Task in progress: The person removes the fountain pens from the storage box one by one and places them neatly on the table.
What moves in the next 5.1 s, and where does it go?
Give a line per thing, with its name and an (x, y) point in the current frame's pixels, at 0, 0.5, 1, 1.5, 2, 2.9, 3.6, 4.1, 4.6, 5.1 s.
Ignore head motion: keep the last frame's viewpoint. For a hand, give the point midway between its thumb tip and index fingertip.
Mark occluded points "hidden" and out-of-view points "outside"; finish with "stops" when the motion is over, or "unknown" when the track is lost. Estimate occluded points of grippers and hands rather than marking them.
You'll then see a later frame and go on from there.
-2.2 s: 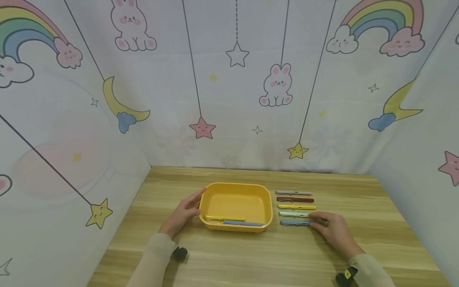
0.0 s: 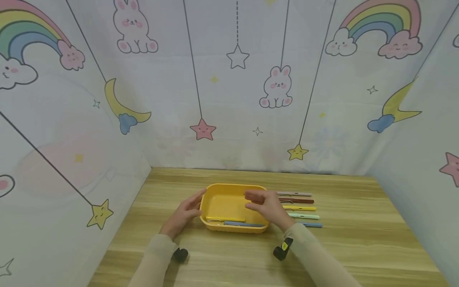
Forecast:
yellow fountain pen: (226, 219) (226, 219) (226, 219) (225, 218) (226, 218) (228, 214) (229, 204) (233, 198) (241, 199) (252, 200)
right hand: (241, 197) (231, 204) (228, 213) (228, 215) (230, 214) (231, 210) (231, 200) (236, 197) (245, 196) (258, 198)

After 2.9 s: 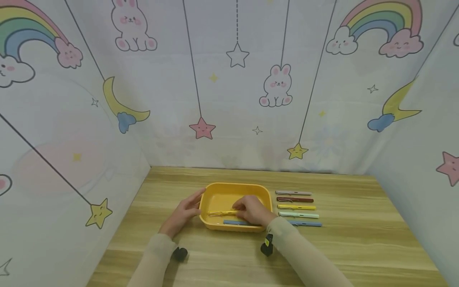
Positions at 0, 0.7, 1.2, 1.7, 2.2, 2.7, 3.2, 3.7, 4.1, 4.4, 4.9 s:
yellow fountain pen: (227, 213) (229, 203) (232, 197) (240, 198) (251, 199) (269, 201) (284, 207) (297, 212) (302, 222) (304, 227) (305, 233)
right hand: (230, 209) (231, 199) (236, 197) (245, 196) (258, 197) (274, 200) (290, 206) (302, 212) (307, 220) (307, 225) (308, 230)

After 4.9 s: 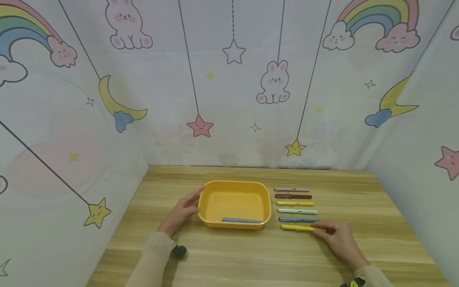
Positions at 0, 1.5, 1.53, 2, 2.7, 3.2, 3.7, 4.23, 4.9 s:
right hand: (306, 226) (305, 226) (305, 226) (305, 226) (306, 216) (288, 205) (263, 199) (242, 199) (232, 208)

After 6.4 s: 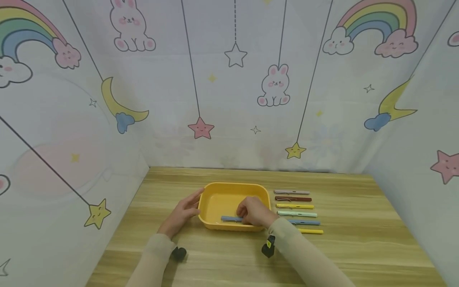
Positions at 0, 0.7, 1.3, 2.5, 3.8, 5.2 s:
blue fountain pen: (240, 219) (239, 218) (239, 215) (238, 200) (254, 200) (298, 228)
right hand: (236, 218) (238, 217) (235, 214) (236, 200) (253, 200) (296, 227)

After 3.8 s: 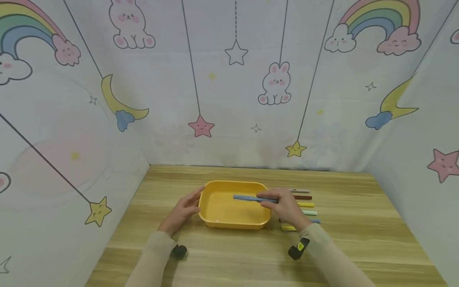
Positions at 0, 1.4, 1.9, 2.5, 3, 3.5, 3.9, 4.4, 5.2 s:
blue fountain pen: (255, 199) (299, 231) (306, 238) (306, 243) (305, 240) stops
right hand: (254, 198) (296, 226) (303, 236) (303, 240) (303, 239) (302, 237) (303, 236) (302, 237) (298, 226)

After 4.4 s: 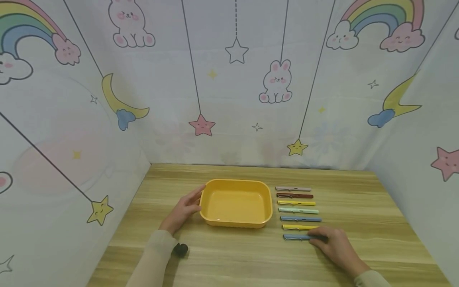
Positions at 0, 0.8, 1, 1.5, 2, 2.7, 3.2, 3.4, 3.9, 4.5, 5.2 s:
blue fountain pen: hidden hidden hidden hidden hidden hidden hidden hidden (237, 218) (235, 216) (235, 206)
right hand: (303, 236) (299, 225) (297, 218) (284, 204) (259, 196) (235, 207) (233, 214) (234, 214) (234, 213) (235, 211) (234, 203)

